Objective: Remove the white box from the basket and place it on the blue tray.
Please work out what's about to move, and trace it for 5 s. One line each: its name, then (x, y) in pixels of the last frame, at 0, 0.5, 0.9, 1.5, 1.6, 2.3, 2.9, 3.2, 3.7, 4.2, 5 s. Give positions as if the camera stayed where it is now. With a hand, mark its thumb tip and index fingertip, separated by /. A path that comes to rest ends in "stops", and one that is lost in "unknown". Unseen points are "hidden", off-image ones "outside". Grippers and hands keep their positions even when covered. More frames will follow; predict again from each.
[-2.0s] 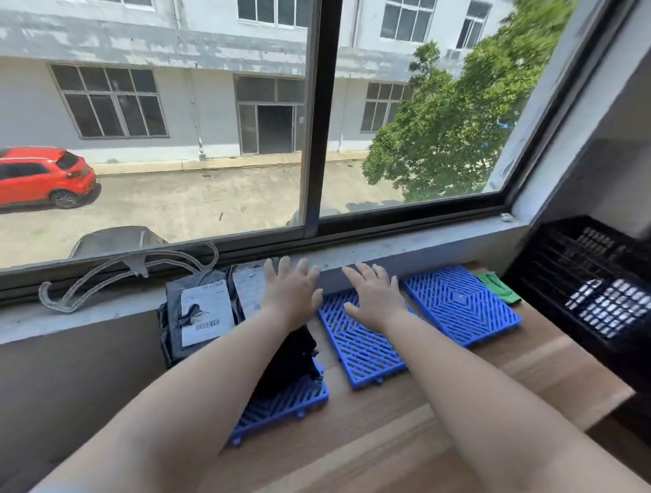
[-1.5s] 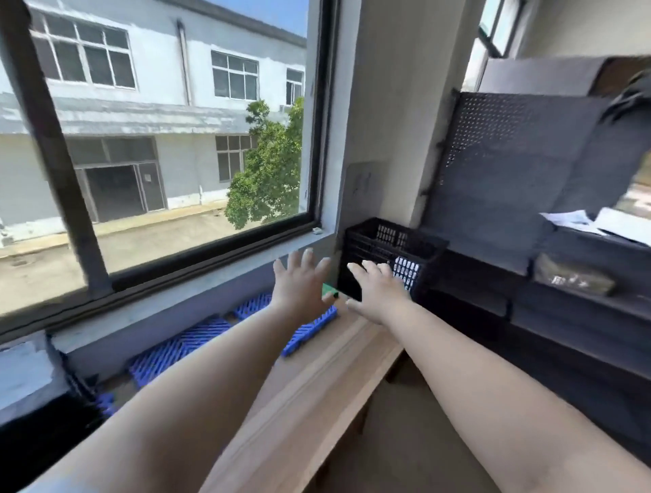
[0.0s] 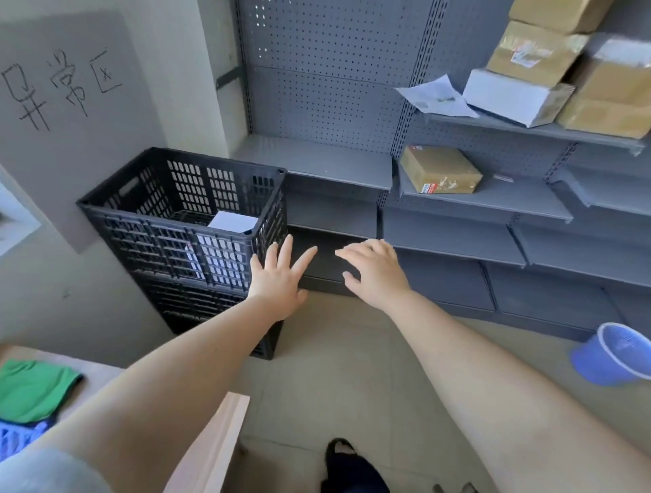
plain white box: (233, 224) (233, 224) (233, 224) (233, 224) (233, 224) (233, 224) (235, 220) (232, 220) (232, 219) (232, 219) (191, 184)
left hand: (307, 286)/(311, 241) (262, 207)/(247, 193) (240, 211)/(218, 197) (243, 219)/(209, 211) (245, 219)/(208, 211) (203, 230)/(214, 233) (200, 222)/(216, 230) (198, 224)/(214, 230) (196, 224)/(210, 227) (194, 226)/(209, 228) (179, 199)/(180, 197)
right hand: (345, 270)/(337, 252) (294, 189)/(283, 176) (244, 196)/(233, 183) (243, 217)/(211, 208) (241, 217)/(211, 206) (222, 198)/(227, 216) (226, 191)/(228, 213) (223, 191)/(227, 211) (224, 199)/(228, 215) (236, 213)/(225, 212) (187, 154)/(187, 176)

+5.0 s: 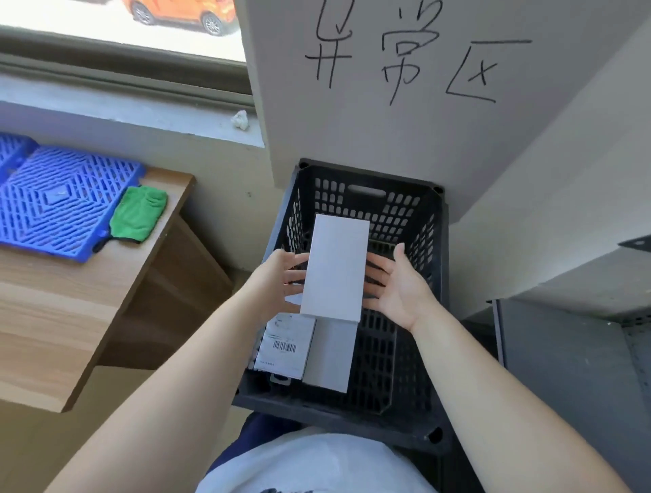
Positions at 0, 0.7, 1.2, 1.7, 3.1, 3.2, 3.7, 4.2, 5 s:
plain white box: (336, 267) (166, 237) outside outside outside outside outside outside outside
left hand: (294, 262)/(311, 259) (91, 256)/(143, 242) outside outside outside outside outside outside outside
right hand: (394, 243)/(360, 255) (238, 171)/(194, 213) outside outside outside outside outside outside outside

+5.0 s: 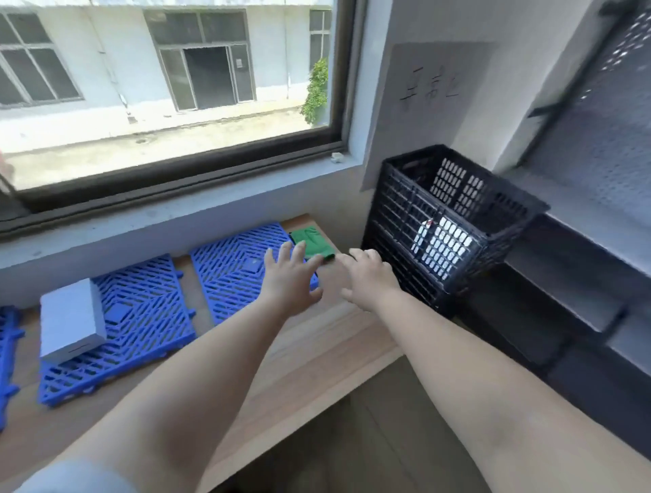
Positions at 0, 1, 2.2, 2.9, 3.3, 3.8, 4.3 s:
left hand: (323, 288)/(320, 254) (515, 240)/(508, 220) (483, 211)/(465, 202) (449, 207)/(453, 218) unknown
right hand: (339, 290)/(339, 253) (546, 242)/(546, 216) (484, 217)/(471, 204) (467, 208)/(462, 222) (470, 213)/(466, 229) (473, 208)/(467, 226) (477, 207)/(471, 224)

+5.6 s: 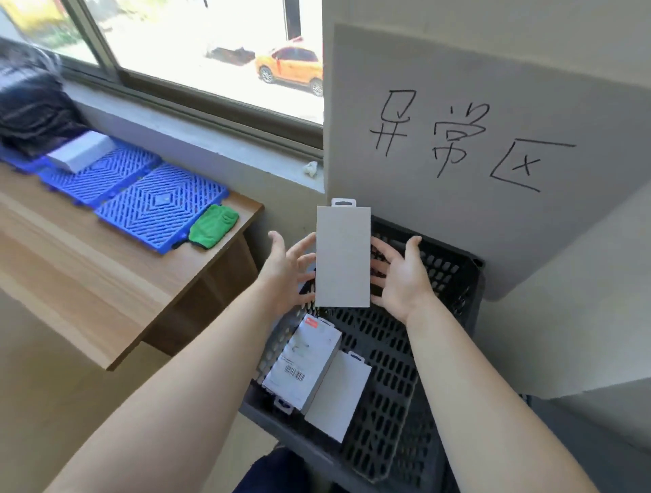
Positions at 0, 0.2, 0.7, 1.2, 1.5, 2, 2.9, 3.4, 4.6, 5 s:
white box with hang tab: (343, 256) (288, 253) (40, 289) outside outside outside (35, 164) (99, 160) (116, 165) (117, 165)
left hand: (276, 228)/(321, 237) (213, 234)/(262, 236) outside outside outside outside outside/(13, 145) (60, 122)/(82, 141) (77, 152)/(86, 141) (61, 145)/(77, 137)
right hand: (417, 235)/(369, 238) (352, 221)/(310, 232) (83, 229)/(66, 255) outside outside outside (32, 140)/(40, 151) (107, 140)/(103, 149) (79, 155)/(96, 147) (65, 156)/(83, 143)

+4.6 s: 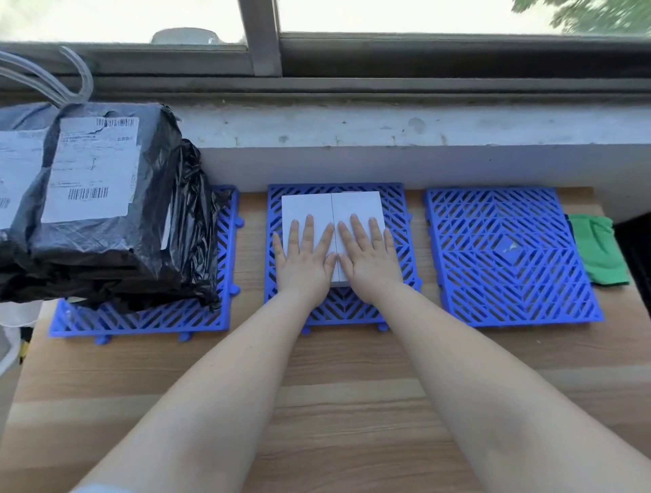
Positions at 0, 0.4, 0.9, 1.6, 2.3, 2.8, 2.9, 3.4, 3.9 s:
left hand: (332, 249)/(326, 220) (328, 253)/(329, 222) (438, 303)/(450, 247) outside outside outside outside outside outside
right hand: (342, 251)/(345, 221) (348, 268)/(347, 228) (472, 328)/(494, 271) outside outside outside outside outside outside

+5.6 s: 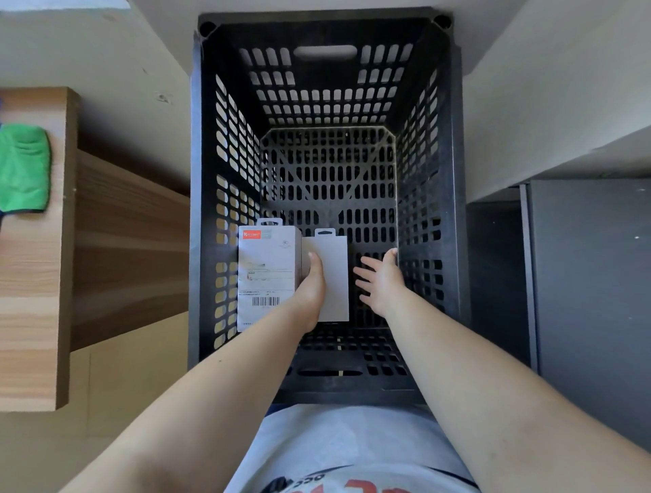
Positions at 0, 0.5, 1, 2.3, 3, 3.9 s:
white box with hang tab: (328, 278) (337, 277) (352, 277) (209, 148) outside outside
right hand: (393, 247)/(362, 260) (401, 252)/(366, 264) (398, 248)/(370, 258) (255, 82)/(213, 86) outside outside

